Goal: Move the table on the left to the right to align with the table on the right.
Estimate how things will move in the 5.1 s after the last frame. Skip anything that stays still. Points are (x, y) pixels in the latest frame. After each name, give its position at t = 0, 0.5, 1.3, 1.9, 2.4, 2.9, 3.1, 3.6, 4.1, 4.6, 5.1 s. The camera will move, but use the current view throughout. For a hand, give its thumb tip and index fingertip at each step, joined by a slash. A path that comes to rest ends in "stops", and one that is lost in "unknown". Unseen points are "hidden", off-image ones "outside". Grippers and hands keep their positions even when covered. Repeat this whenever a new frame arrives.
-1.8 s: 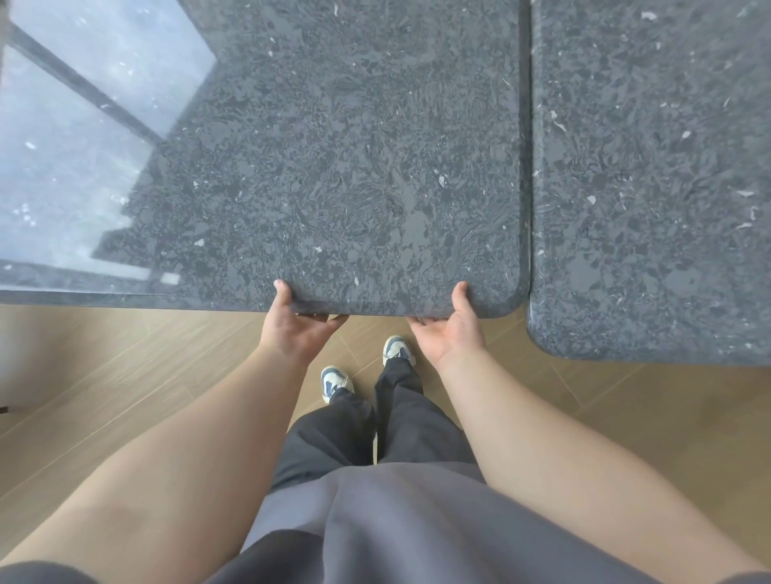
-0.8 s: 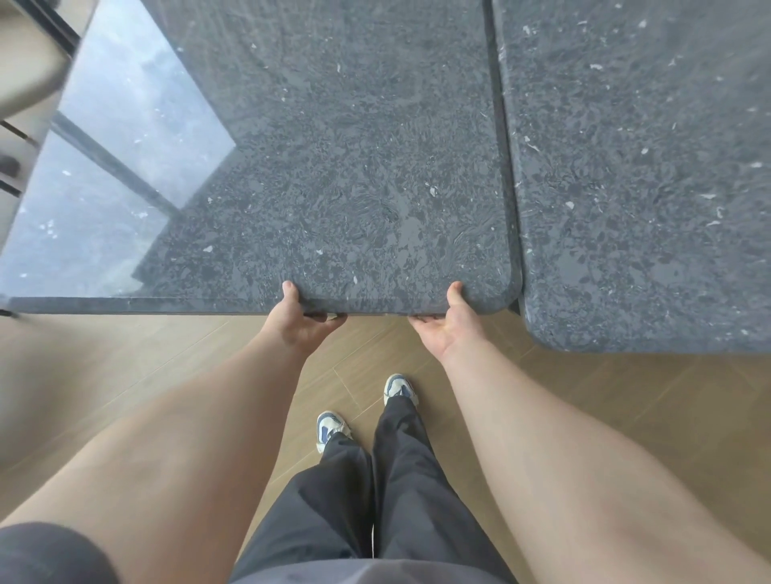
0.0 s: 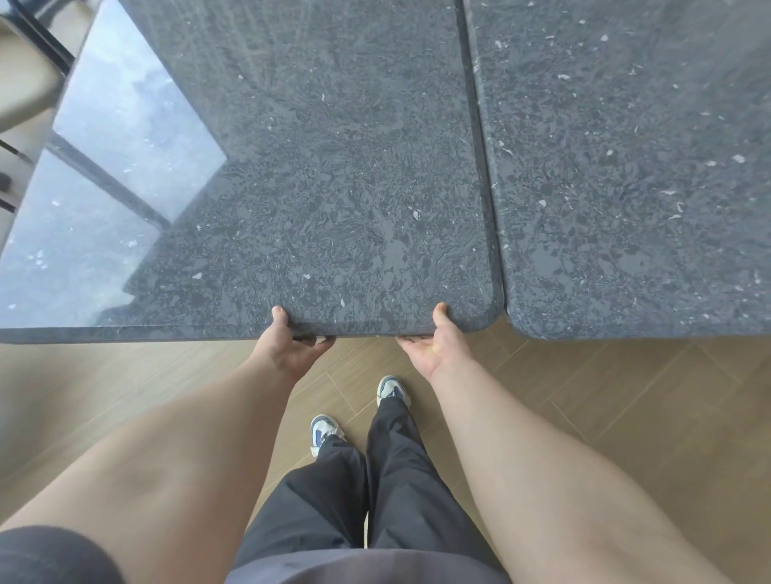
dark gray speckled square table: (283, 144) (283, 146) (287, 160) (283, 168) stops
left hand: (284, 302)/(306, 310) (284, 309)/(305, 318) (300, 309)/(310, 314) (335, 325)/(350, 342) (392, 341)/(395, 350) (481, 351)/(470, 349) (479, 351)/(462, 349) (469, 357)/(456, 356) (408, 363)/(406, 355) (43, 424)/(80, 394) outside
right hand: (432, 298)/(418, 310) (433, 306)/(418, 319) (436, 318)/(426, 325) (455, 361)/(463, 351) (481, 369)/(480, 353) (579, 354)/(563, 349) (584, 352)/(565, 347) (588, 353)/(568, 346) (554, 357)/(536, 346) (308, 340)/(300, 314) outside

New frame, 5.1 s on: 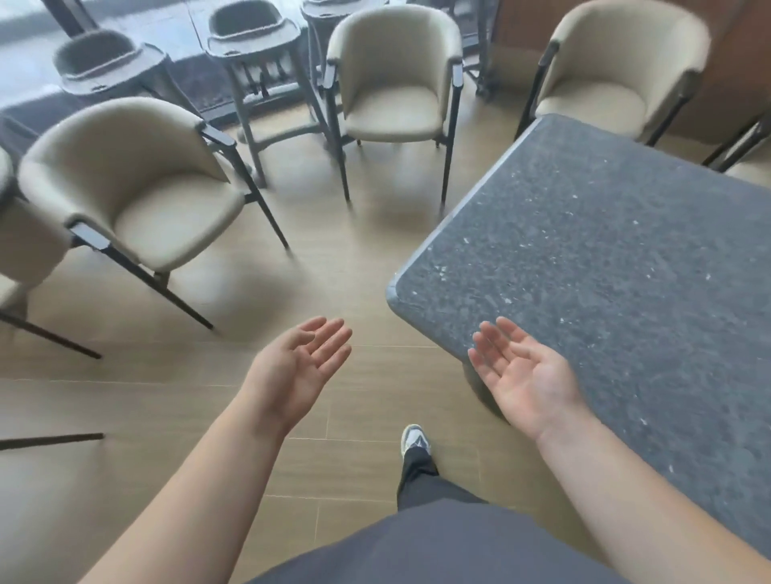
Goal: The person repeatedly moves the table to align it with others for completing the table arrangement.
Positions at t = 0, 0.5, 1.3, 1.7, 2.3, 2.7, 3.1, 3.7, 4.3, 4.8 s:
left hand: (314, 341)/(328, 325) (290, 202)/(304, 197) (277, 24)/(294, 26) outside outside outside outside outside outside outside
right hand: (507, 349)/(499, 322) (437, 219)/(432, 200) (352, 48)/(357, 40) (412, 8)/outside outside outside outside outside outside outside

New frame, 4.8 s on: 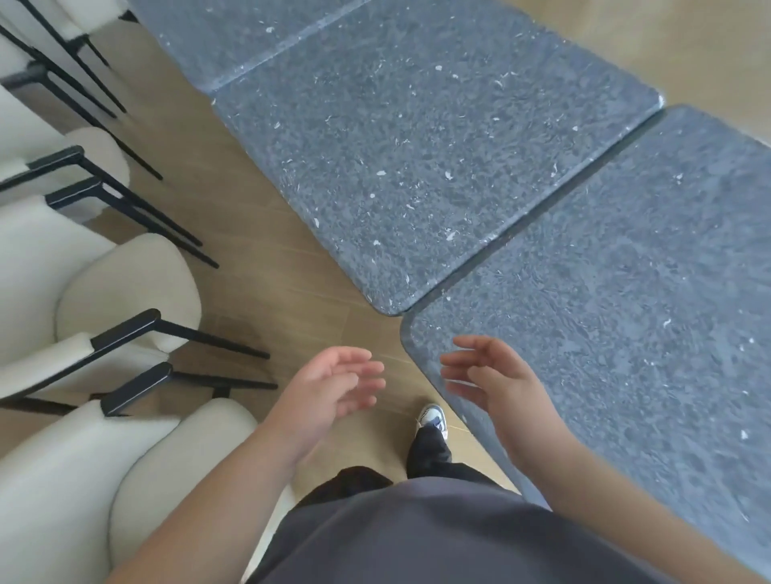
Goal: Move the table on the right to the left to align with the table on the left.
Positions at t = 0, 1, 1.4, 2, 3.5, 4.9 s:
dark gray speckled square table: (638, 331) (679, 365) (672, 369) (661, 375) (670, 371) (660, 377)
left hand: (345, 381)/(366, 361) (423, 321)/(425, 337) unknown
right hand: (476, 378)/(455, 347) (477, 395)/(460, 408) unknown

